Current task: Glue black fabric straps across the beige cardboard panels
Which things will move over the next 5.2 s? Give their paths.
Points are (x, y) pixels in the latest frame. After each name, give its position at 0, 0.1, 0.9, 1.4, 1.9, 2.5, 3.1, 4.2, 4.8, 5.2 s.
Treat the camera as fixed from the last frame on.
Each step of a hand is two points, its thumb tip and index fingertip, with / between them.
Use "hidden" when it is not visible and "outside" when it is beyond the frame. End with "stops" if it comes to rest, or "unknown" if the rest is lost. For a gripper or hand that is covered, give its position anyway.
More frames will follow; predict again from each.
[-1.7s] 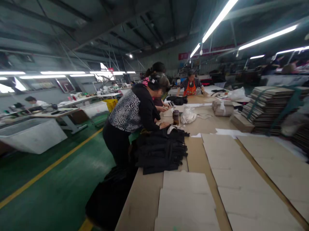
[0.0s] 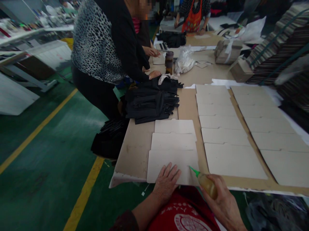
glue bottle with green nozzle: (206, 184) (206, 183) (203, 182) (201, 177) (203, 181) (188, 171) (173, 172) (175, 168) (172, 151) (169, 149)
left hand: (178, 185)/(181, 172) (178, 185)/(182, 173) (177, 184)/(182, 173) (178, 185)/(182, 173) (177, 184)/(182, 173) (165, 184)/(165, 171) (151, 169)/(155, 160) (150, 166)/(154, 159) (154, 157)/(157, 151) (154, 158)/(158, 151)
right hand: (203, 186)/(206, 177) (203, 186)/(205, 177) (201, 183)/(201, 177) (201, 180)/(199, 172) (202, 182)/(201, 175) (186, 173)/(190, 167) (172, 175)/(172, 168) (173, 169)/(177, 164) (169, 153)/(172, 147) (168, 151)/(168, 146)

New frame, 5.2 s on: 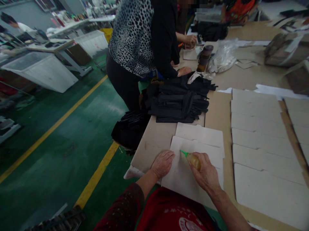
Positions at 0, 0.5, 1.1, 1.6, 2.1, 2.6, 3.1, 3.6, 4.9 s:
glue bottle with green nozzle: (193, 160) (192, 163) (198, 162) (192, 161) (239, 173) (230, 175) (232, 175) (228, 173) (231, 147)
right hand: (192, 162)/(192, 156) (190, 164)/(191, 158) (196, 163)/(197, 157) (190, 162)/(191, 156) (234, 172)/(242, 169) (226, 175)/(231, 170) (229, 174)/(231, 169) (225, 172)/(228, 167) (229, 146)/(232, 143)

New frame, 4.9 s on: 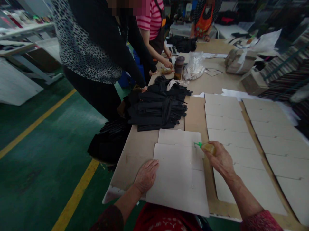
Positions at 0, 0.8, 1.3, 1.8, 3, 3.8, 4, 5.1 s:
glue bottle with green nozzle: (208, 148) (203, 147) (178, 143) (178, 142) (240, 184) outside outside outside
left hand: (153, 172)/(160, 165) (153, 173)/(160, 165) (154, 174)/(160, 166) (153, 174)/(160, 165) (152, 167)/(156, 162) (223, 186)/(227, 176) stops
right hand: (205, 148)/(208, 144) (198, 146)/(204, 143) (175, 144)/(177, 139) (176, 142)/(177, 137) (245, 183)/(240, 177) outside outside (308, 214)/(306, 206)

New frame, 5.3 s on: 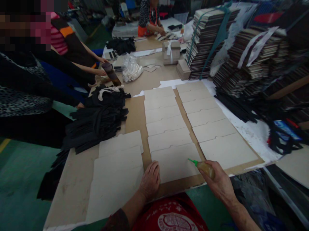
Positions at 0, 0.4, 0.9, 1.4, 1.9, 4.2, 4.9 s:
glue bottle with green nozzle: (205, 169) (210, 168) (180, 170) (179, 173) (173, 174) hidden (197, 143)
left hand: (157, 174)/(160, 166) (157, 174)/(160, 166) (158, 177)/(161, 167) (158, 177)/(160, 167) (159, 177)/(160, 169) (151, 157)/(153, 148) (151, 156)/(154, 148)
right hand: (202, 170)/(204, 163) (206, 168)/(209, 162) (178, 172)/(179, 164) (176, 176)/(177, 168) (170, 177)/(173, 169) unknown

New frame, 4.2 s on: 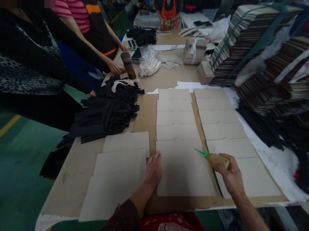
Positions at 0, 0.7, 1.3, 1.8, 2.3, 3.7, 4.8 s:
glue bottle with green nozzle: hidden (213, 162) (213, 159) (205, 142) (205, 137) (176, 139) (183, 133)
left hand: (157, 163)/(161, 154) (157, 163)/(161, 154) (157, 163)/(162, 155) (157, 163)/(161, 155) (157, 163)/(162, 155) (159, 154)/(162, 147) (159, 143)/(162, 141)

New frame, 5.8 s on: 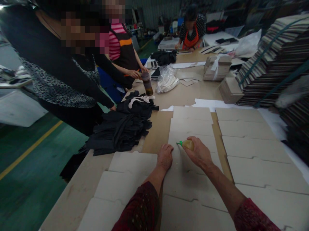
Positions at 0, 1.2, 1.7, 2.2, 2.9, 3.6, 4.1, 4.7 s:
glue bottle with green nozzle: (188, 145) hidden (223, 152) (225, 152) (227, 151) (219, 131) (215, 127) (217, 128)

